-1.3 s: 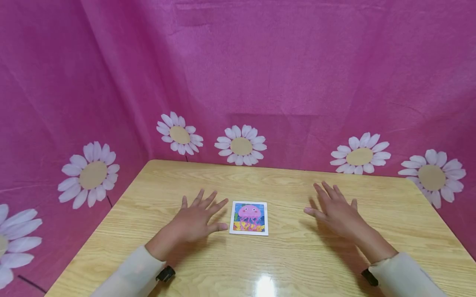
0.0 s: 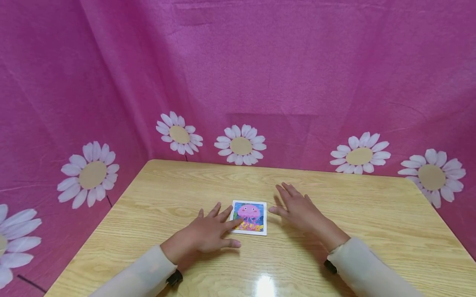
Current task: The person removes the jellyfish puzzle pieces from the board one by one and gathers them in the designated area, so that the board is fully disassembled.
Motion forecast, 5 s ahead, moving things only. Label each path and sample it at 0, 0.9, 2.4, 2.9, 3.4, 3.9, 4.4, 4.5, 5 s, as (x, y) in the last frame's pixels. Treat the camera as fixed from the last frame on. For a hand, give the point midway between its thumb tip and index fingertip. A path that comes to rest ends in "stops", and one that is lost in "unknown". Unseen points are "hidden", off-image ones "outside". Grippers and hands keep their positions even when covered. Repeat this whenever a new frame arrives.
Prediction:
right hand: (275, 194) (251, 202) (244, 206) (246, 206) (246, 205) (248, 204) (245, 202) stops

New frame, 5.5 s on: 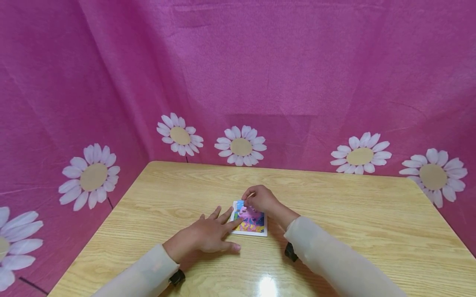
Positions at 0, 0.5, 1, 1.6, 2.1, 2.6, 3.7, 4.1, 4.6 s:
blue and pink corner puzzle piece: (241, 205) (246, 204) (256, 204) (267, 206) (274, 209) (275, 209) (276, 210) (275, 210) hidden
right hand: (247, 200) (252, 199) (260, 199) (270, 200) (277, 202) (279, 203) (278, 202) (273, 200) (258, 204)

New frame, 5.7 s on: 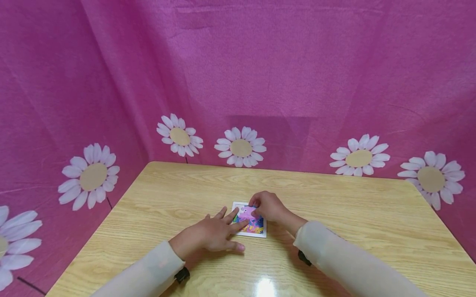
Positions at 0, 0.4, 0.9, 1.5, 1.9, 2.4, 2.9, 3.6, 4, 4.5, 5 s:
pink puzzle piece with jellyfish eyes: (248, 210) (249, 210) (248, 210) (249, 209) (248, 209) (249, 209) (248, 208) (247, 207) (250, 207) (258, 207) (272, 207)
right hand: (254, 208) (253, 208) (252, 209) (253, 209) (255, 208) (257, 207) (255, 205) (253, 203) (256, 203) (263, 202) (276, 202)

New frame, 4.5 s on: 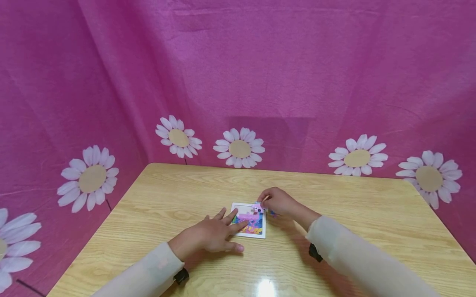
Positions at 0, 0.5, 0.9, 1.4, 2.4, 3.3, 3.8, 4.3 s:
pink puzzle piece with jellyfish eyes: (257, 208) (271, 208) (281, 209) (289, 210) (290, 212) stops
right hand: (262, 202) (275, 202) (283, 203) (291, 206) (292, 207) (291, 206) (290, 204) (279, 201)

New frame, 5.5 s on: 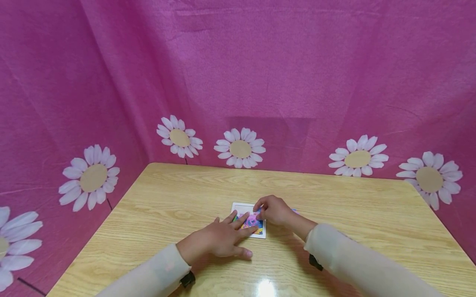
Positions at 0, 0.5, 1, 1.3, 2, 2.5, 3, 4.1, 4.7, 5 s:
blue corner puzzle piece with pink patch: (259, 211) (259, 211) (259, 211) (259, 211) (258, 209) (258, 209) (263, 208) (289, 207) (304, 209) (307, 211)
right hand: (258, 212) (258, 213) (258, 214) (258, 214) (260, 208) (259, 207) (263, 205) (288, 204) (302, 206) (306, 207)

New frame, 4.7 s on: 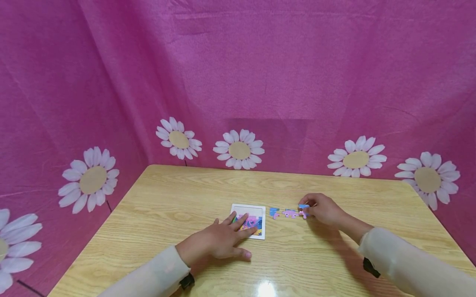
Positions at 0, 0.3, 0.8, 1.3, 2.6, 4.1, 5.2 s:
right hand: (301, 207) (305, 208) (304, 209) (304, 209) (304, 208) (269, 205) (246, 214)

